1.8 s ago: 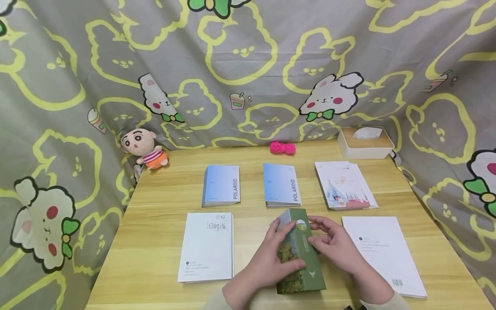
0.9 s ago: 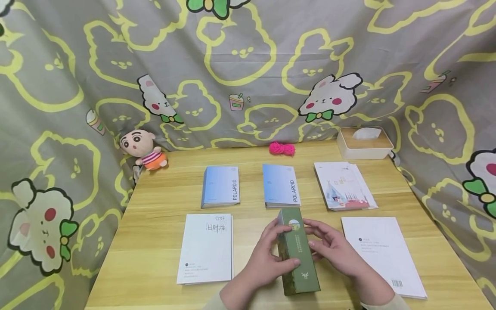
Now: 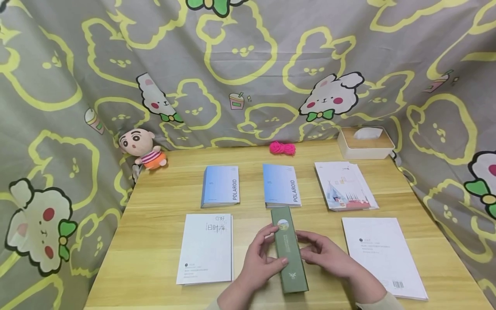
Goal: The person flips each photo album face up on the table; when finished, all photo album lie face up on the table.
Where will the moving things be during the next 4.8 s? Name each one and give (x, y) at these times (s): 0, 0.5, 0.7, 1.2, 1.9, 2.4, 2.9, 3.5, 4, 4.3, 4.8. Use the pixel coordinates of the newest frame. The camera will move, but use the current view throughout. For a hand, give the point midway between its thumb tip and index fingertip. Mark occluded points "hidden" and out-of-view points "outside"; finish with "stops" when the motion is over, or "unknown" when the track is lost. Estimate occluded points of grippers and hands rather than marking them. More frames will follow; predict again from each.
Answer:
left hand: (284, 246) (279, 246) (280, 244) (279, 242) (276, 248) (272, 232) (318, 206) (370, 231) (368, 255) (370, 254) (372, 251)
right hand: (299, 244) (297, 245) (297, 246) (297, 248) (298, 250) (311, 239) (372, 214) (405, 229) (398, 236) (398, 232) (406, 228)

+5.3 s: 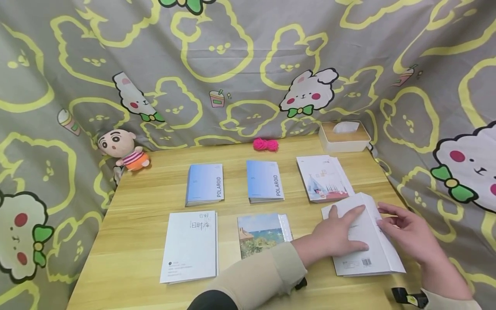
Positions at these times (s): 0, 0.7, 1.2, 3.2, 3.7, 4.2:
left hand: (369, 228) (375, 230) (378, 231) (366, 230) (358, 226) (356, 225)

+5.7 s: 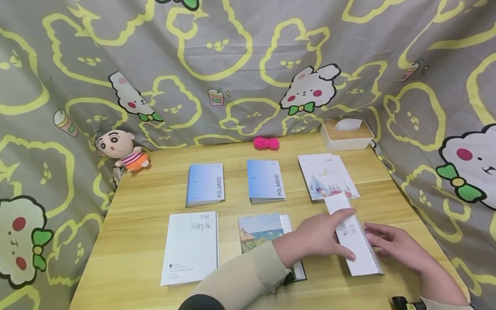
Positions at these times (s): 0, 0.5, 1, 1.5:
left hand: (359, 235) (353, 236) (350, 228) (346, 232)

